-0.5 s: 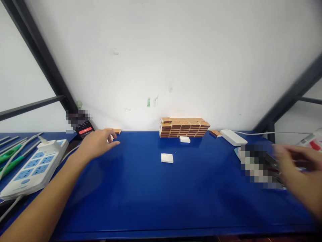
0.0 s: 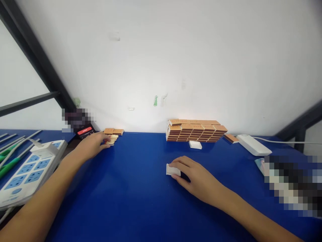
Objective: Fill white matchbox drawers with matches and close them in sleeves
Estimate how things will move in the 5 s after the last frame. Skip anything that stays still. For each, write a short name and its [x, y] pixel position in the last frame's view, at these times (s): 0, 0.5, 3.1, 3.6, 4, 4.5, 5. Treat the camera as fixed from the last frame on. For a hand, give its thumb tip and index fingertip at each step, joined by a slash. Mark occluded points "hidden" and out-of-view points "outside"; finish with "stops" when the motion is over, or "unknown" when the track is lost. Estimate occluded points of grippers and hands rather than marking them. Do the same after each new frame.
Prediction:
white matchbox drawer: [173, 170] [173, 177] [172, 172] [141, 173] [141, 173] [145, 175] [148, 180]
red-tipped match: hidden hidden hidden hidden [110, 149] [128, 148] hidden
right hand: [176, 174]/[168, 166] [175, 182]/[167, 172] [173, 179]/[169, 168] [130, 165]/[131, 160] [113, 149]/[115, 148] [130, 148]/[133, 149] [115, 151]/[117, 150]

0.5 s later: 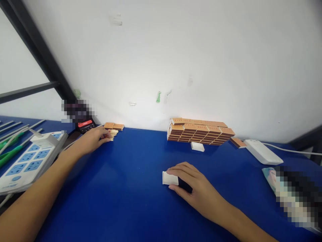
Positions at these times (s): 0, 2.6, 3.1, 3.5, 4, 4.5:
white matchbox drawer: [170, 178] [170, 173] [138, 171] [137, 172] [141, 174] [144, 179]
red-tipped match: hidden hidden hidden [108, 143] [127, 144] hidden
right hand: [172, 184]/[165, 173] [170, 181]/[166, 169] [127, 163]/[128, 157] [112, 144]/[113, 144] [129, 145]/[131, 145] [114, 146]/[116, 146]

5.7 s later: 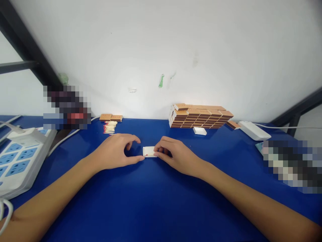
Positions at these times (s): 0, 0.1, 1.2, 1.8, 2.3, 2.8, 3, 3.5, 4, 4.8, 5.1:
white matchbox drawer: [150, 152] [150, 151] [148, 152] [149, 152] [152, 157] [156, 166] [156, 166] [172, 206] [170, 202] [163, 174] [160, 168]
bunch of red-tipped matches: [110, 127] [110, 127] [110, 128] [111, 128] [124, 136] [135, 143] [134, 145] [131, 147] [143, 147] [165, 145] [165, 145]
red-tipped match: [150, 155] [151, 155] [150, 155] [150, 156] [154, 161] [158, 168] hidden hidden hidden hidden hidden
left hand: [143, 157]/[139, 145] [140, 152]/[136, 141] [122, 133]/[116, 122] [123, 132]/[115, 127] [138, 141]/[127, 137] [147, 149]/[141, 141] [154, 166]/[144, 152] [166, 222]/[158, 202] [163, 212]/[159, 198] [157, 180]/[157, 173] [153, 174]/[153, 166]
right hand: [156, 153]/[155, 154] [156, 153]/[155, 155] [155, 154]/[152, 157] [156, 156]/[153, 158] [160, 159]/[158, 163] [165, 167]/[165, 171] [161, 161]/[159, 164] [127, 163]/[126, 141] [137, 151]/[139, 149] [166, 151]/[169, 153] [171, 148]/[173, 151]

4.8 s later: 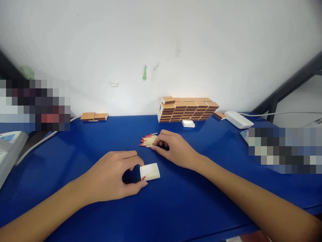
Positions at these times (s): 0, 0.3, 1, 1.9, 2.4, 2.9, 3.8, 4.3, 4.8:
white matchbox drawer: [149, 172] [146, 166] [146, 163] [147, 163] [147, 164] [148, 167] [148, 170] stops
red-tipped match: hidden hidden [158, 140] [147, 165] [147, 165] [147, 165] hidden hidden hidden
left hand: [144, 180]/[143, 172] [139, 173]/[140, 165] [140, 170]/[139, 162] [141, 169]/[140, 162] [142, 170]/[141, 162] [142, 172]/[142, 163] [143, 178]/[142, 168] stops
right hand: [154, 147]/[156, 149] [158, 144]/[160, 147] [162, 143]/[164, 145] [155, 162]/[154, 164] [156, 165]/[154, 167] [154, 164]/[153, 167] [159, 153]/[158, 155] [161, 151]/[162, 153] [160, 149]/[160, 152]

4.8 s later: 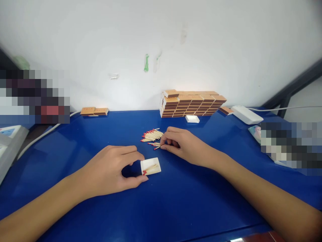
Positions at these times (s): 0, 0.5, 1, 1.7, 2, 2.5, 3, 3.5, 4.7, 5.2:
red-tipped match: [158, 147] [158, 149] [149, 161] hidden hidden hidden hidden hidden hidden hidden
red-tipped match: hidden hidden hidden [157, 144] [156, 149] [159, 146] [150, 160] [149, 161] hidden hidden
right hand: [163, 145]/[163, 148] [162, 148]/[165, 150] [157, 162]/[154, 163] [164, 146]/[163, 147] [163, 147]/[165, 149] [166, 142]/[169, 146] [158, 155]/[160, 158] [155, 158]/[156, 162] [153, 146]/[146, 142] [154, 146]/[154, 148]

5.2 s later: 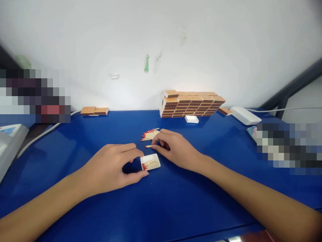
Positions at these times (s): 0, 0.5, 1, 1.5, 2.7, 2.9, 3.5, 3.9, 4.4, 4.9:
red-tipped match: [149, 147] [152, 148] [149, 159] [149, 159] hidden hidden hidden hidden hidden hidden
red-tipped match: hidden hidden hidden hidden [152, 141] [150, 144] [148, 157] hidden hidden hidden
right hand: [154, 146]/[154, 147] [156, 145]/[159, 148] [153, 149]/[148, 149] [153, 146]/[146, 141] [154, 145]/[159, 145] [155, 144]/[159, 147] [154, 152]/[155, 156] [155, 141]/[159, 144] [156, 143]/[157, 144] [154, 142]/[156, 144]

